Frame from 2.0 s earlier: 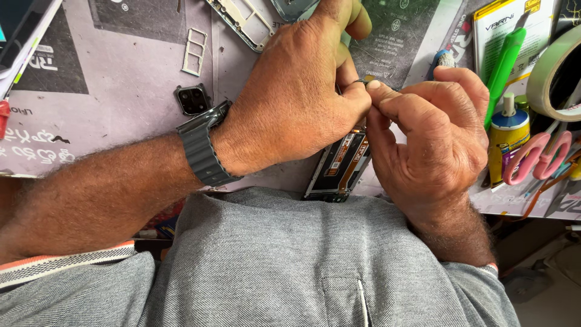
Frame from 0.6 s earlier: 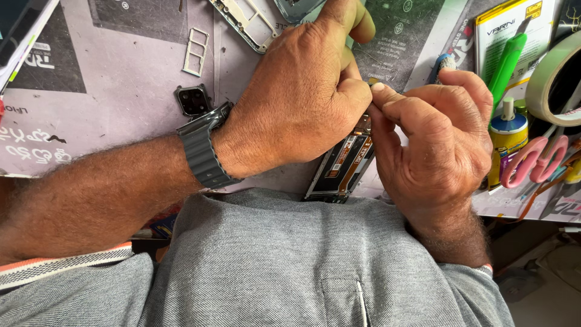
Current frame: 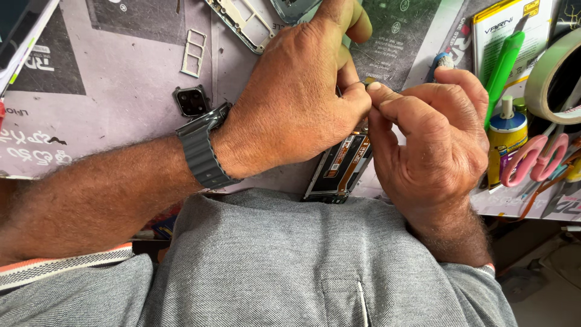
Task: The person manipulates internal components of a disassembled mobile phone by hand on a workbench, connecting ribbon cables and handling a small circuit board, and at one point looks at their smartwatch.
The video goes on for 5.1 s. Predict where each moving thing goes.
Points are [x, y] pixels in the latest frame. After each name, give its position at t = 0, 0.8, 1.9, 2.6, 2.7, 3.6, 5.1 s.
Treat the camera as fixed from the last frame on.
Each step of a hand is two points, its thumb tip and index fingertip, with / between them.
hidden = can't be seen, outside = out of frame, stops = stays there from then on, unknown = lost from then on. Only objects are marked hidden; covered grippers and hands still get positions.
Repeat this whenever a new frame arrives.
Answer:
left hand: [359, 79]/[362, 25] [354, 73]/[360, 18] [345, 72]/[362, 21] [360, 82]/[362, 30] [361, 82]/[362, 28] [361, 83]/[361, 36] [351, 80]/[356, 30]
right hand: [371, 92]/[388, 104] [370, 98]/[391, 101] [371, 96]/[393, 102] [373, 95]/[387, 100] [371, 96]/[389, 104] [370, 97]/[389, 104] [364, 100]/[379, 93]

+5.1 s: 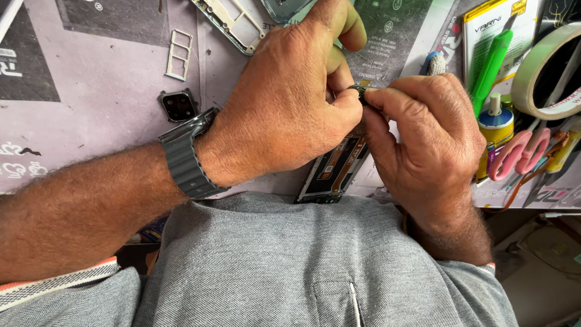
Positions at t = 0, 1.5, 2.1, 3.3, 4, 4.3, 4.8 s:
disassembled phone chassis: [342, 154] [345, 158] [346, 157] [357, 164] [366, 169] [366, 168] [367, 164]
left hand: [349, 85]/[356, 34] [348, 75]/[364, 35] [345, 82]/[358, 49] [355, 83]/[366, 63] [366, 91]/[382, 59] [366, 89]/[386, 54] [366, 94]/[386, 59]
right hand: [362, 104]/[379, 98] [381, 99]/[385, 102] [385, 101]/[389, 107] [388, 107]/[394, 107] [401, 115]/[413, 115] [400, 113]/[412, 115] [400, 112]/[414, 111]

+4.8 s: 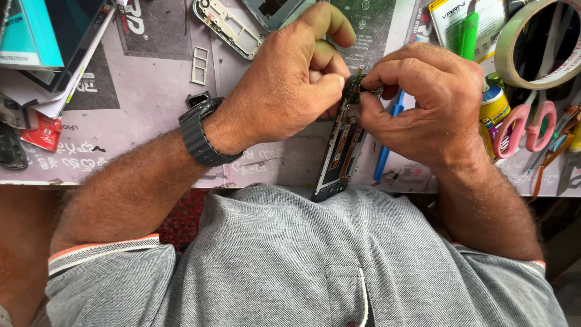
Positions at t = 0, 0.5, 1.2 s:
disassembled phone chassis: [344, 138] [341, 125] [339, 120]
left hand: [334, 76]/[345, 43] [338, 80]/[351, 62] [350, 76]/[346, 54]
right hand: [366, 87]/[374, 82] [379, 95]/[388, 89] [376, 86]/[390, 82]

